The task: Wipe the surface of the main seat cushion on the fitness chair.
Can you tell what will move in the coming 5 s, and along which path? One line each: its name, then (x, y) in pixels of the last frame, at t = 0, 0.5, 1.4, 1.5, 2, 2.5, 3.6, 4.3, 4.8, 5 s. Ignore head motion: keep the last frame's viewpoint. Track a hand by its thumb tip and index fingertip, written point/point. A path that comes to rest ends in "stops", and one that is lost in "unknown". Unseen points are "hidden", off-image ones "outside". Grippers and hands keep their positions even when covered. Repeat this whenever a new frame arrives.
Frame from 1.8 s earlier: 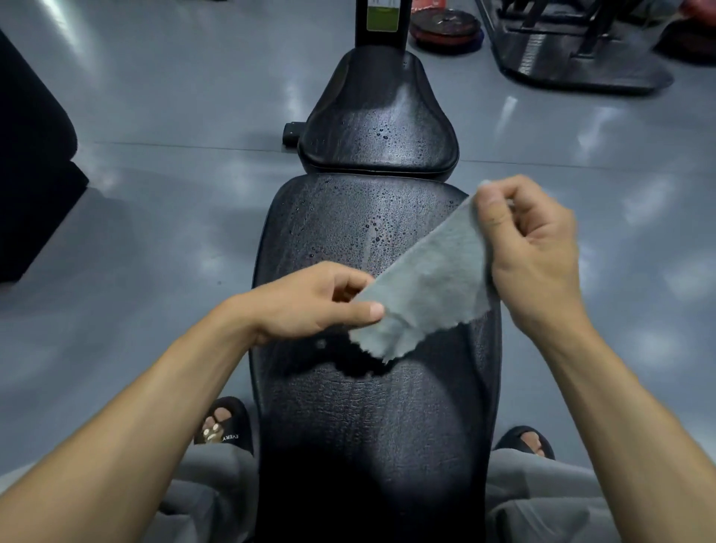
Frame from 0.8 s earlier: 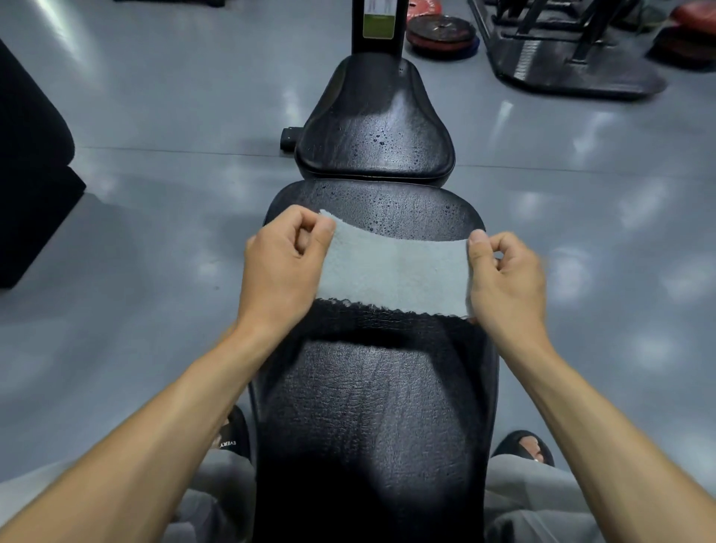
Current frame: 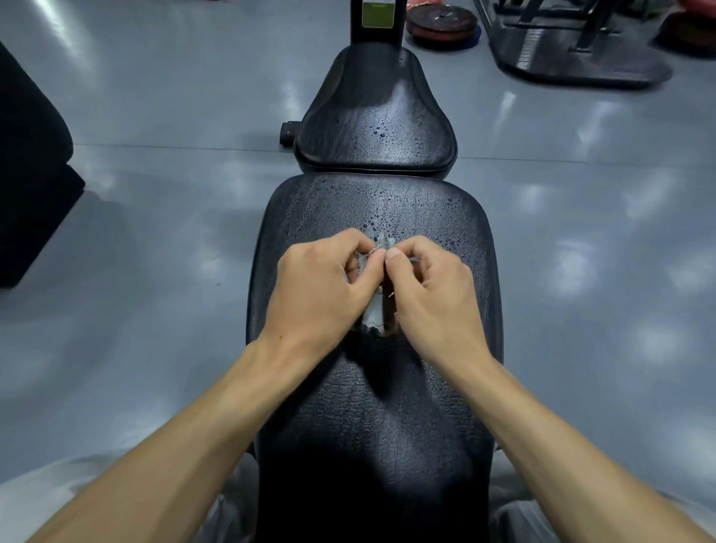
small gray-green cleaning cloth: (377, 298) (385, 304) (376, 290) (381, 290) (382, 296) (381, 291) (378, 285) (375, 215) (317, 232) (269, 265)
left hand: (383, 247)/(375, 256) (363, 279)/(397, 275) (383, 275)/(374, 265) (383, 281)/(373, 266) (357, 231)/(367, 282) (367, 233)/(361, 259) (384, 296)/(387, 261) (380, 227)/(373, 204) (324, 217)/(324, 211) (263, 239)/(270, 252)
right hand: (394, 250)/(385, 268) (399, 266)/(413, 285) (409, 248)/(407, 278) (420, 236)/(425, 277) (416, 235)/(419, 273) (422, 244)/(420, 282) (390, 268)/(378, 289) (375, 208)/(368, 219) (384, 221)/(379, 238) (389, 279)/(397, 296)

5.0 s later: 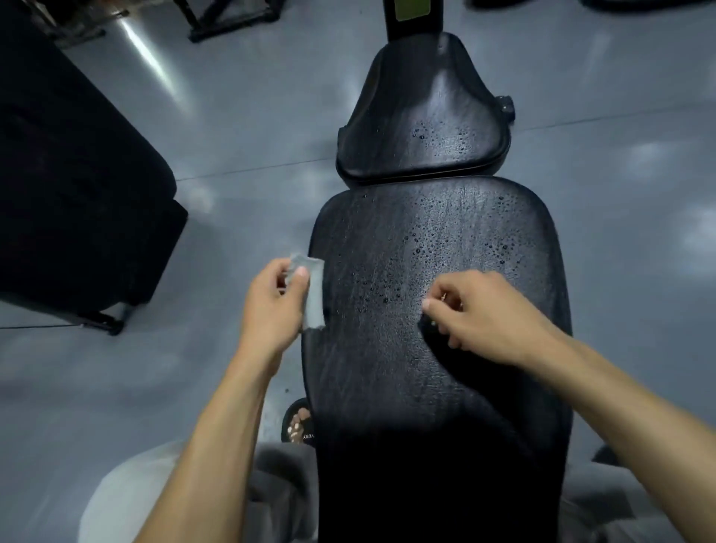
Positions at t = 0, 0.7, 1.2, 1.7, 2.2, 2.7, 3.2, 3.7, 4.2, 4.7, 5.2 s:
small gray-green cleaning cloth: (310, 291) (343, 290) (387, 287) (402, 290) (434, 296) (447, 307) (436, 279) (489, 262) (554, 266) (580, 288) (567, 306)
left hand: (302, 267)/(310, 279) (346, 284)/(340, 296) (392, 283)/(380, 291) (408, 283)/(391, 291) (438, 288)/(418, 292) (451, 284)/(431, 292) (438, 256)/(419, 267) (496, 250)/(476, 250) (562, 269)/(538, 262) (595, 289)/(571, 274) (561, 298)/(559, 286)
right hand: (424, 300)/(434, 317) (443, 381)/(459, 390) (444, 374)/(457, 383) (444, 371)/(455, 381) (446, 372)/(453, 382) (457, 378)/(462, 390) (466, 381)/(468, 395) (495, 363)/(503, 367) (505, 359)/(509, 347) (520, 349)/(522, 338) (578, 339)/(571, 333)

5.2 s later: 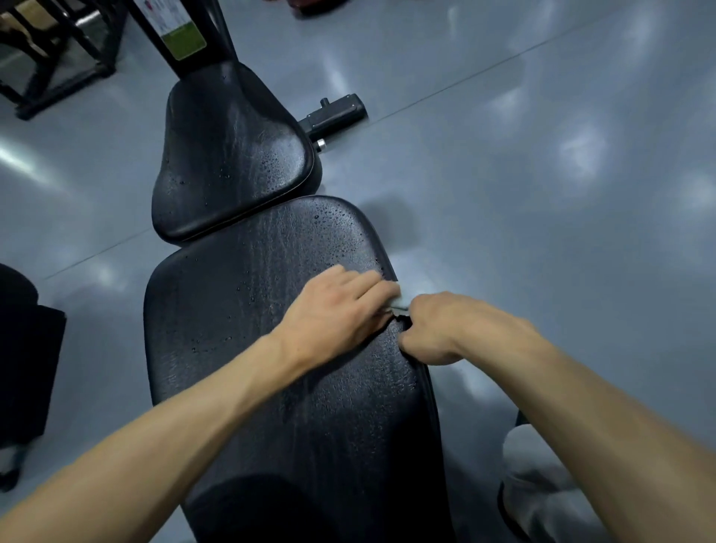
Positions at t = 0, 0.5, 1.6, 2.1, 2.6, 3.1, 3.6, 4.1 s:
small gray-green cleaning cloth: (397, 307) (405, 283) (314, 196) (304, 187) (338, 188) (390, 227) (413, 279) (390, 242)
left hand: (388, 302)/(385, 289) (396, 275)/(388, 274) (321, 173)/(306, 181) (310, 166)/(297, 172) (351, 179)/(331, 181) (398, 232)/(372, 232) (417, 282)/(385, 276) (397, 242)/(365, 248)
right hand: (412, 338)/(412, 330) (396, 331)/(400, 316) (383, 314)/(390, 303) (381, 311)/(389, 303) (381, 310)/(388, 302) (413, 269)/(410, 271) (453, 238)/(438, 235) (438, 245)/(422, 242)

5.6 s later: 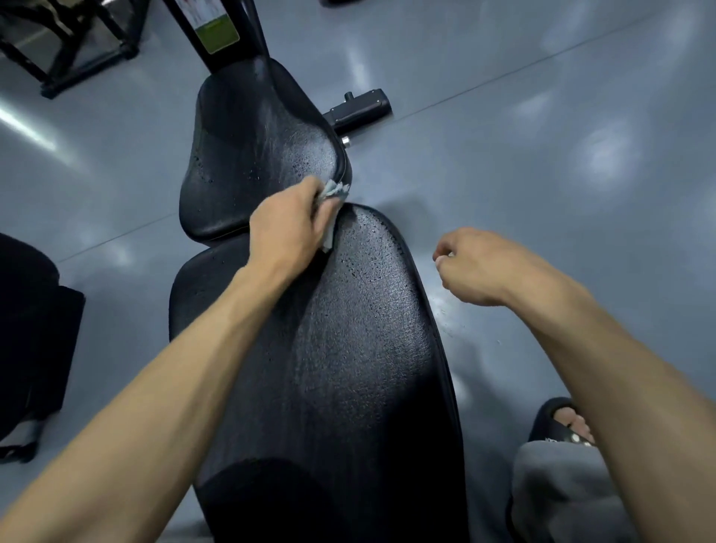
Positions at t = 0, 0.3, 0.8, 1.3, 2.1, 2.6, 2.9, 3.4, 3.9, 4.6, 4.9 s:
small gray-green cleaning cloth: (331, 212) (379, 265) (396, 345) (423, 279) (354, 213) (366, 214) (364, 242) (326, 282) (305, 297) (289, 303) (204, 318)
left hand: (334, 194)/(318, 200) (372, 264)/(368, 262) (377, 371)/(373, 379) (358, 360)/(365, 351) (292, 395)/(316, 383) (291, 392)/(313, 374) (284, 414)/(306, 395) (287, 460)/(304, 423) (289, 471)/(303, 419) (274, 470)/(286, 408) (273, 469)/(285, 407)
right hand: (444, 264)/(435, 265) (365, 258)/(373, 266) (420, 336)/(427, 332) (425, 258)/(427, 260) (345, 193)/(352, 192) (357, 190)/(368, 189) (358, 222)/(363, 217) (312, 264)/(325, 257) (287, 279)/(306, 270) (271, 284)/(290, 275) (179, 304)/(189, 286)

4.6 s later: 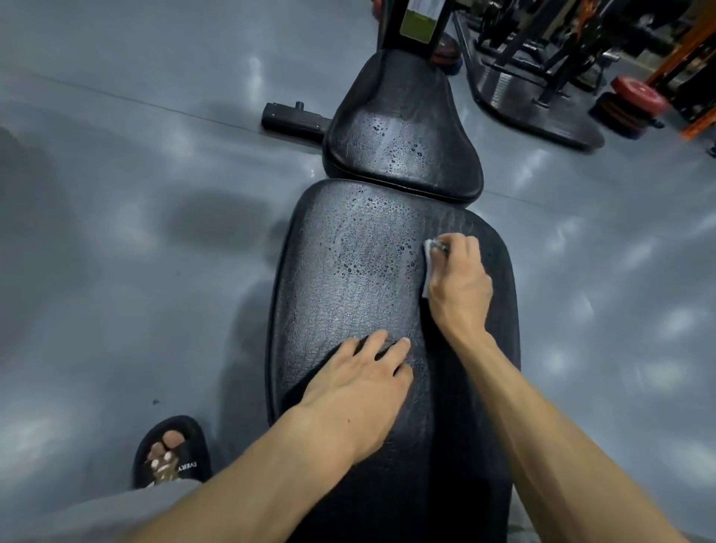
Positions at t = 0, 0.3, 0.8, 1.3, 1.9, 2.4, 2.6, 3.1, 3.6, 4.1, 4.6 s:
small gray-green cleaning cloth: (430, 266) (386, 238) (276, 318) (281, 259) (322, 189) (342, 180) (293, 202) (379, 187) (405, 193) (395, 179) (353, 189)
left hand: (384, 401)/(413, 351) (385, 400)/(412, 350) (377, 382)/(402, 346) (370, 371)/(396, 339) (371, 360)/(396, 338) (375, 361)/(392, 343) (371, 370)/(387, 354) (378, 374)/(388, 359) (382, 360)/(398, 340) (380, 363)/(397, 337) (376, 367)/(399, 337)
right hand: (434, 244)/(440, 245) (378, 214)/(388, 204) (275, 314)/(279, 304) (267, 250)/(276, 242) (303, 171)/(317, 161) (328, 158)/(341, 154) (292, 193)/(302, 190) (374, 167)/(382, 164) (400, 174)/(412, 174) (385, 159)/(393, 156) (353, 190)/(355, 179)

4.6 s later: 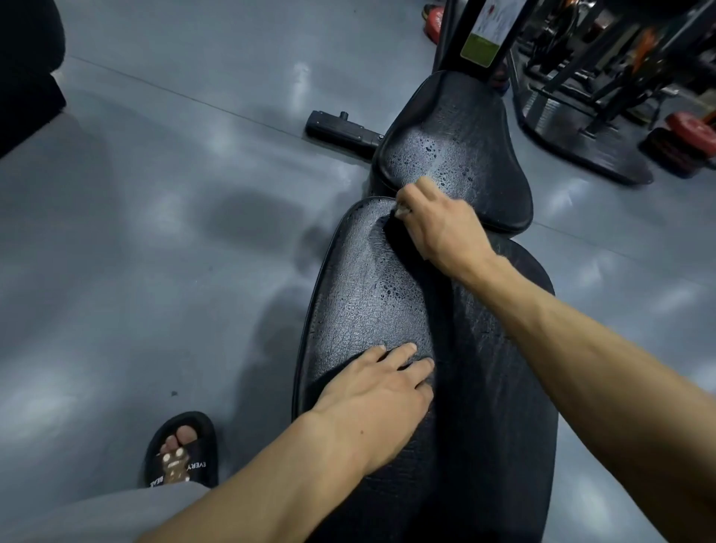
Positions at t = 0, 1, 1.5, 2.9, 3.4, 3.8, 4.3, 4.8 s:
small gray-green cleaning cloth: (402, 210) (356, 279) (375, 263) (446, 342) (452, 314) (383, 261) (457, 300) (500, 319)
left hand: (410, 401)/(436, 371) (415, 401)/(434, 372) (415, 405)/(439, 373) (447, 338)/(447, 337) (451, 297)/(447, 304) (391, 233)/(369, 247) (464, 283)/(452, 285) (504, 301)/(495, 301)
right hand: (402, 212)/(405, 201) (362, 280)/(365, 271) (379, 268)/(385, 257) (458, 360)/(452, 353) (467, 354)/(462, 357) (572, 337)/(565, 339) (562, 327)/(557, 336) (565, 327)/(555, 330)

